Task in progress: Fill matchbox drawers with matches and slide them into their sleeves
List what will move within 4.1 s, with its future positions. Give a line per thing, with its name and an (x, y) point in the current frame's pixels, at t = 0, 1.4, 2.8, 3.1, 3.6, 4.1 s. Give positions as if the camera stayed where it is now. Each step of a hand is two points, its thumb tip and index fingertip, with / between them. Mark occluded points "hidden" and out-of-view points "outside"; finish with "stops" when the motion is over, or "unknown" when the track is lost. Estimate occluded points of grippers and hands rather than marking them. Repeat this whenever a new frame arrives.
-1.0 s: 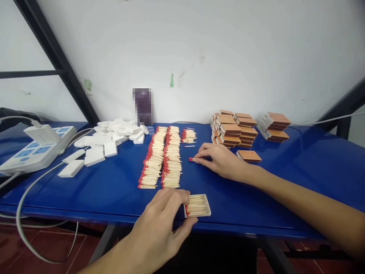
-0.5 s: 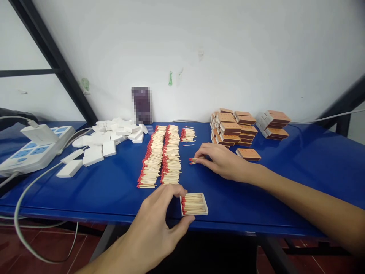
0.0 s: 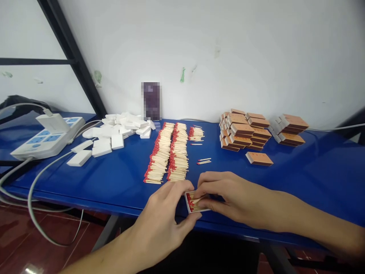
pair of red-tipped matches: (204, 161) (204, 161) (200, 196) hidden hidden hidden
left hand: (194, 211)/(196, 194) (199, 215)/(204, 206) (196, 209)/(202, 191) (197, 210)/(202, 201) (199, 210)/(204, 203) (197, 211)/(204, 198)
right hand: (198, 207)/(196, 210) (201, 205)/(208, 211) (202, 205)/(210, 211) (199, 209)/(202, 208) (200, 205)/(208, 208) (206, 179)/(212, 183)

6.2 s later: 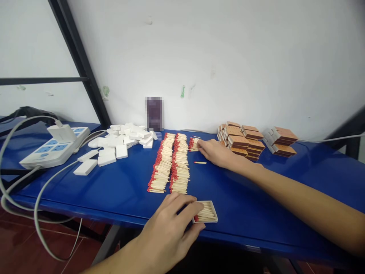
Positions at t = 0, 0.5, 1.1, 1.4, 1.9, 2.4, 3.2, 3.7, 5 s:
small bunch of red-tipped matches: hidden hidden hidden (200, 161) (200, 161) (201, 163) (204, 170) (205, 170) (198, 207)
left hand: (200, 222)/(208, 211) (200, 220)/(208, 209) (200, 221)/(207, 210) (200, 221)/(207, 212) (200, 221)/(206, 211) (201, 221)/(207, 211) (200, 220)/(206, 210) (199, 224)/(206, 198) (197, 217)/(201, 202)
right hand: (200, 148)/(199, 149) (201, 150)/(200, 152) (197, 151)/(197, 155) (198, 154)/(200, 158) (197, 150)/(197, 153) (201, 159)/(202, 165) (204, 169)/(205, 172) (210, 171)/(206, 174) (199, 208)/(201, 217)

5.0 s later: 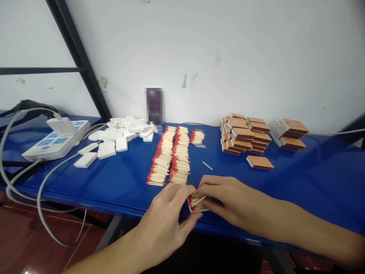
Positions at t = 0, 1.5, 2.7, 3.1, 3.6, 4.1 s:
orange matchbox sleeve: (260, 162) (260, 162) (261, 163) (259, 169) (222, 201) (223, 204)
left hand: (197, 210)/(201, 196) (198, 210)/(201, 204) (197, 212)/(207, 205) (197, 211)/(207, 206) (199, 217)/(208, 193) (197, 221)/(213, 199)
right hand: (199, 202)/(200, 210) (202, 183)/(210, 187) (251, 169)/(248, 165) (256, 173)/(252, 168) (215, 215)/(212, 198) (220, 222)/(210, 202)

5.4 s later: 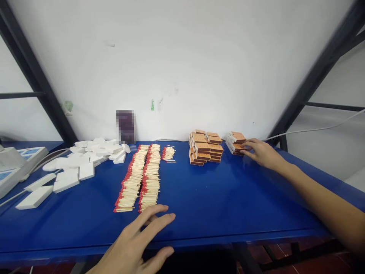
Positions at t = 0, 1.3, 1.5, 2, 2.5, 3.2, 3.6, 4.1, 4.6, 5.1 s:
orange matchbox sleeve: (241, 146) (235, 150) stops
white matchbox drawer: hidden (113, 142) (146, 188) (181, 232) stops
left hand: (164, 244)/(175, 219) (112, 146)/(113, 142) (137, 179)/(143, 176) (169, 223)/(175, 222) (177, 243)/(176, 220) (178, 241)/(175, 224) (178, 240)/(176, 219) (173, 236)/(175, 216) stops
right hand: (242, 150)/(240, 150) (175, 161)/(176, 164) (175, 162)/(175, 164) (176, 174)/(177, 177) (170, 159)/(170, 163) (175, 169)/(176, 173) (172, 161)/(172, 164) (169, 159)/(168, 160) (171, 162)/(170, 163) (171, 164)/(169, 165)

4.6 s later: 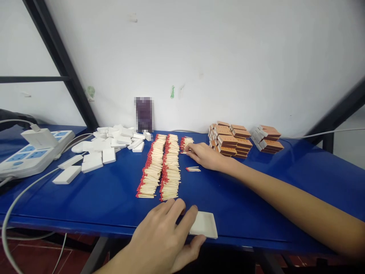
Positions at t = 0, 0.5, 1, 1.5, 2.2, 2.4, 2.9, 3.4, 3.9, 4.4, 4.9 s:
right hand: (188, 153)/(187, 154) (189, 155)/(186, 156) (190, 155)/(189, 159) (188, 156)/(187, 160) (194, 162)/(196, 167) (196, 164)/(199, 169) (193, 166)/(197, 171) (191, 160)/(194, 162) (189, 153)/(190, 158) (194, 164)/(197, 169) (188, 151)/(188, 154)

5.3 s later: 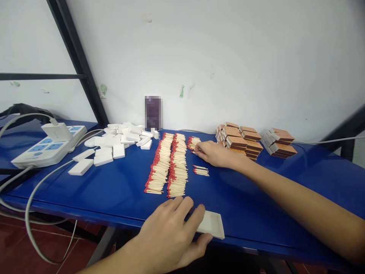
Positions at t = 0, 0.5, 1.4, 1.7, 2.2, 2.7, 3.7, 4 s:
white matchbox drawer: (210, 224) (210, 224) (204, 209) (203, 208) (202, 208) (203, 210) (199, 207) (201, 205)
small bunch of red-tipped matches: (201, 171) (201, 171) (203, 178) (203, 183) (199, 206) (203, 216) hidden hidden
small bunch of red-tipped matches: hidden hidden hidden hidden (201, 185) (202, 187) (197, 210) hidden
left hand: (208, 231)/(205, 209) (207, 231)/(204, 211) (201, 216)/(198, 202) (202, 216)/(199, 202) (199, 219)/(200, 205) (202, 219)/(202, 203) (198, 216)/(200, 204) (202, 212)/(200, 208)
right hand: (196, 153)/(198, 156) (198, 161)/(202, 165) (202, 179)/(209, 183) (204, 184)/(206, 187) (204, 207)/(206, 212) (203, 186)/(210, 190) (201, 214)/(207, 216) (208, 195)/(214, 205)

